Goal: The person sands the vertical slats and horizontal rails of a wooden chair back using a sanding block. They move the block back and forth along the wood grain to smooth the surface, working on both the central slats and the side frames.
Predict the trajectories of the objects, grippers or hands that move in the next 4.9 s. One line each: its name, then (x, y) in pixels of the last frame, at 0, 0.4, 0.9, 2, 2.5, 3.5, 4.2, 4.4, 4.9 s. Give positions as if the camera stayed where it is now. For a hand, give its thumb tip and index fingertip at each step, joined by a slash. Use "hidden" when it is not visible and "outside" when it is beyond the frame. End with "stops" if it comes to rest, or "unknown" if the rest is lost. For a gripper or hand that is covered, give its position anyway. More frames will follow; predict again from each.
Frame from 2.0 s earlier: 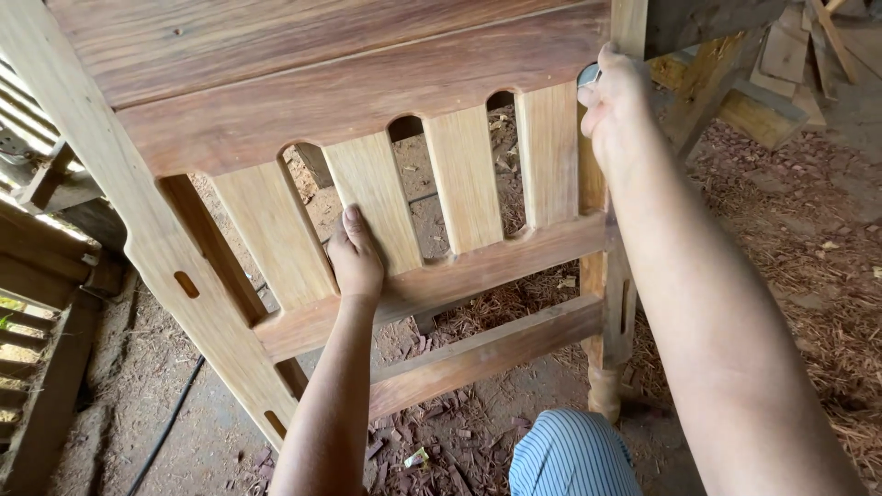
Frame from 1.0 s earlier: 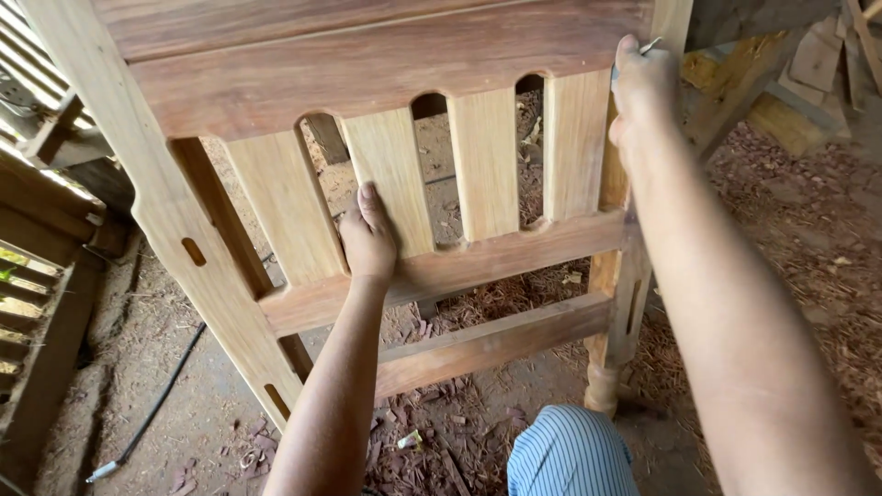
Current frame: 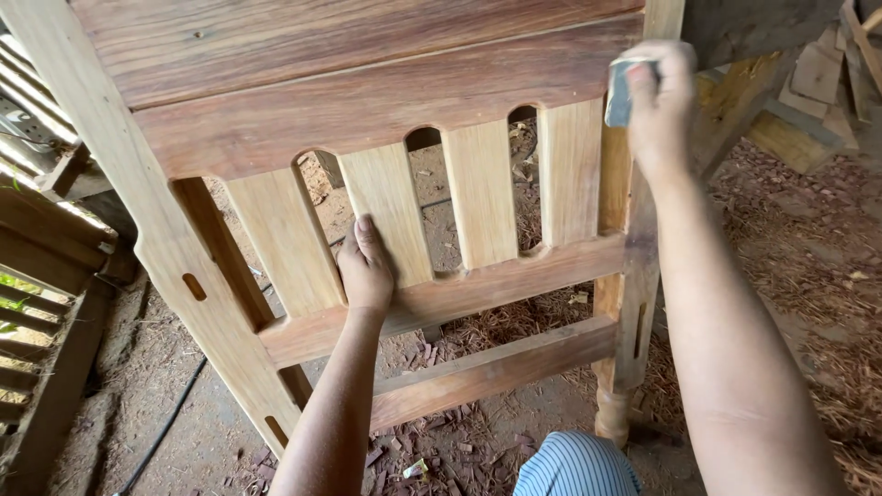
folded grey sandpaper: (627, 91) (528, 99) (527, 94) (514, 110) (540, 91) (570, 123) (547, 106) (514, 109) (510, 106)
right hand: (641, 58)/(638, 55) (525, 103)/(529, 84) (521, 98)/(537, 74) (508, 105)/(528, 100) (525, 105)/(542, 99) (539, 109)/(565, 107) (535, 107)/(553, 100) (519, 96)/(537, 102) (504, 105)/(522, 96)

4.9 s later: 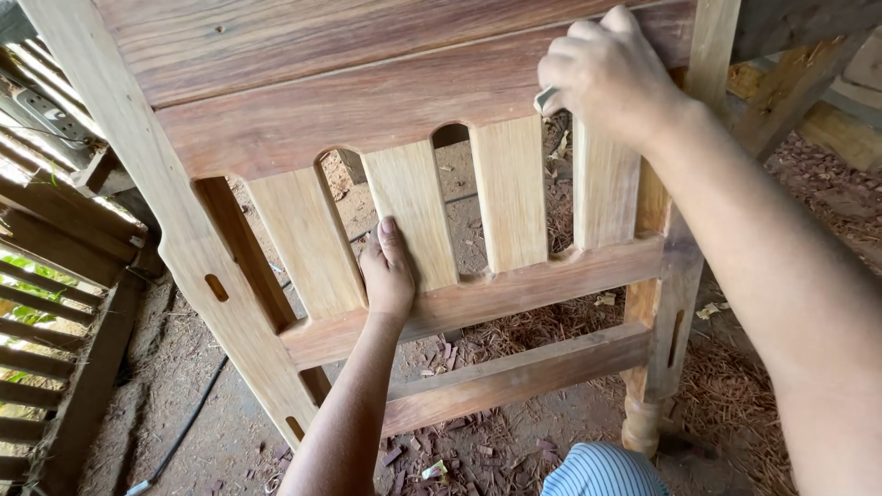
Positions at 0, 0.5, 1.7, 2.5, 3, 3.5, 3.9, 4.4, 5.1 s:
folded grey sandpaper: (549, 98) (582, 78) (578, 84) (560, 97) (607, 71) (594, 275) (597, 277) (595, 261) (431, 129)
left hand: (385, 222)/(404, 242) (384, 219)/(403, 240) (388, 221)/(407, 236) (386, 221)/(403, 235) (391, 222)/(397, 231) (536, 207)/(494, 141) (637, 197)/(616, 109) (606, 274)/(586, 261) (430, 138)/(410, 103)
right hand: (541, 97)/(563, 87) (562, 96)/(580, 78) (575, 94)/(594, 78) (551, 90)/(576, 84) (589, 98)/(608, 91) (599, 259)/(602, 261) (605, 268)/(609, 266) (592, 268)/(586, 259) (541, 272)/(579, 250)

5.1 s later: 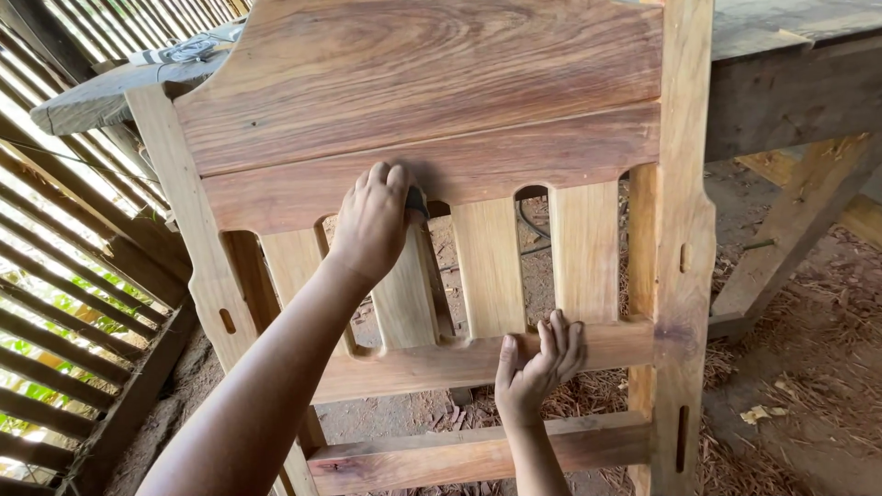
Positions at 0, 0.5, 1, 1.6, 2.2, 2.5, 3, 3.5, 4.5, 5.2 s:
folded grey sandpaper: (415, 203) (425, 164) (433, 198) (428, 167) (472, 226) (461, 216) hidden hidden (425, 213) (439, 200)
left hand: (414, 209)/(398, 180) (456, 205)/(461, 211) (433, 200)/(430, 187) (471, 188)/(467, 192) (481, 177)/(478, 186) (445, 185)/(446, 181) (468, 199)/(469, 209) (467, 203)/(476, 199) (420, 203)/(398, 194) (419, 193)/(419, 191)
right hand: (509, 337)/(544, 322) (477, 332)/(533, 308) (482, 323)/(527, 308) (486, 323)/(529, 306) (489, 322)/(532, 302) (490, 325)/(530, 305) (493, 323)/(530, 305) (496, 322)/(532, 303) stops

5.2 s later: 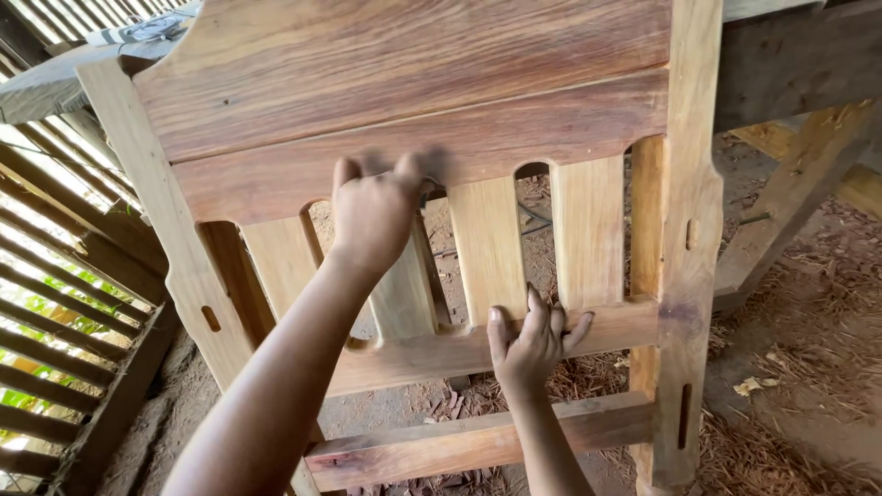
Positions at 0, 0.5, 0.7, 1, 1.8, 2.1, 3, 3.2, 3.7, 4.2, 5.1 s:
folded grey sandpaper: (427, 186) (422, 189) (434, 185) (421, 190) (444, 199) (441, 198) (419, 202) (343, 248) (248, 286) (289, 227) (332, 326)
left hand: (406, 179)/(406, 177) (407, 179)/(393, 180) (398, 190)/(407, 164) (420, 180)/(393, 169) (419, 173)/(435, 179) (432, 167)/(435, 162) (406, 186)/(390, 191) (339, 249)/(319, 256) (244, 288)/(225, 287) (291, 222)/(269, 221) (327, 320)/(318, 326)
right hand: (496, 308)/(528, 290) (497, 310)/(528, 292) (495, 313)/(527, 293) (496, 311)/(529, 292) (493, 314)/(525, 298) (495, 312)/(528, 295) (500, 318)/(531, 300) (499, 316)/(531, 299) (494, 311)/(528, 291) (497, 317)/(531, 296) (369, 368)/(390, 322)

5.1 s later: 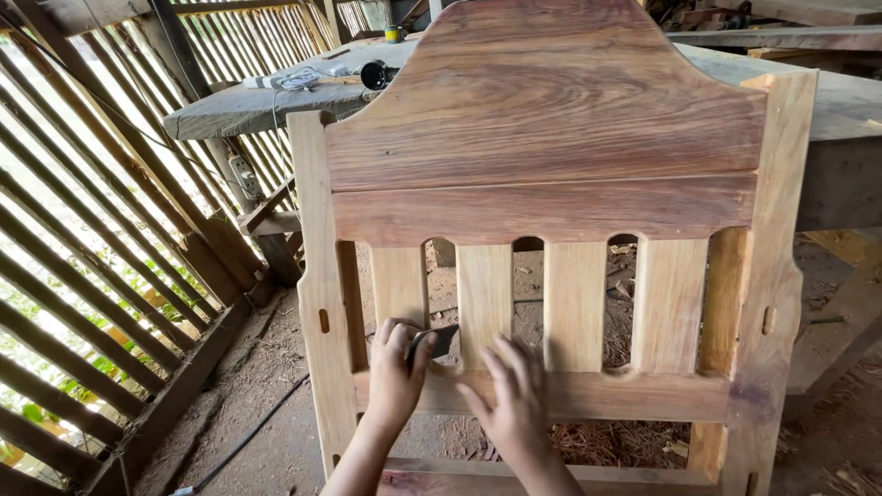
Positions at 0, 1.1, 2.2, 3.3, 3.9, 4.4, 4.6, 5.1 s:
folded grey sandpaper: (433, 342) (455, 235) (447, 234) (426, 241) (454, 233) (449, 231) (420, 239) (445, 232)
left hand: (430, 335)/(420, 340) (395, 309)/(401, 318) (395, 311)/(399, 325) (393, 313)/(394, 329) stops
right hand: (458, 386)/(490, 347) (438, 255)/(464, 218) (433, 250)/(454, 230) (429, 240)/(442, 229) (446, 251)/(461, 225) (438, 257)/(446, 224) (425, 256)/(427, 228) (445, 253)/(453, 224)

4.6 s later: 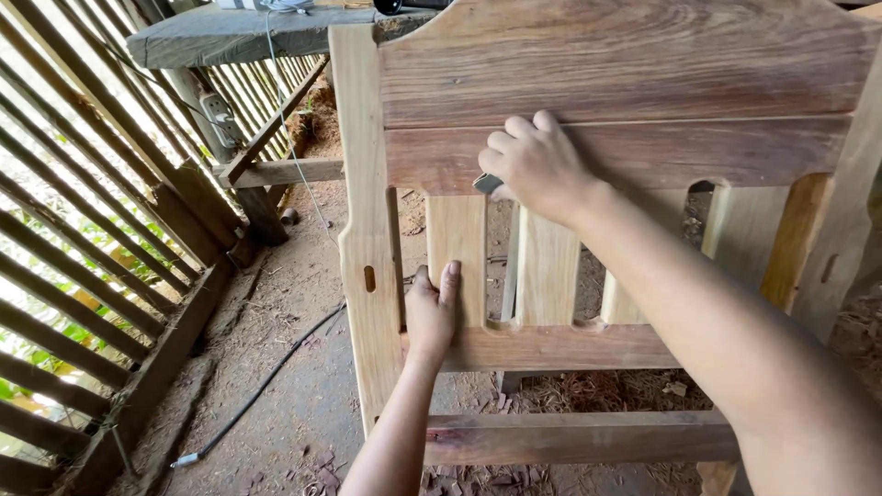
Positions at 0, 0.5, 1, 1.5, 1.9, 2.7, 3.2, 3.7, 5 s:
folded grey sandpaper: (488, 182) (518, 174) (485, 187) (518, 151) (519, 163) (520, 181) (487, 205) (491, 206) (523, 290)
left hand: (455, 265)/(447, 282) (454, 267)/(444, 284) (456, 264)/(447, 283) (456, 263)/(448, 282) (459, 265)/(448, 282) (458, 264)/(449, 283) (458, 265)/(447, 281) (457, 265)/(448, 278) (517, 301)/(512, 294)
right hand: (493, 201)/(498, 169) (516, 197)/(529, 164) (491, 179)/(504, 168) (501, 163)/(517, 139) (503, 169)/(516, 161) (502, 190)/(526, 168) (484, 206)/(485, 205) (481, 221)/(485, 198) (547, 296)/(540, 285)

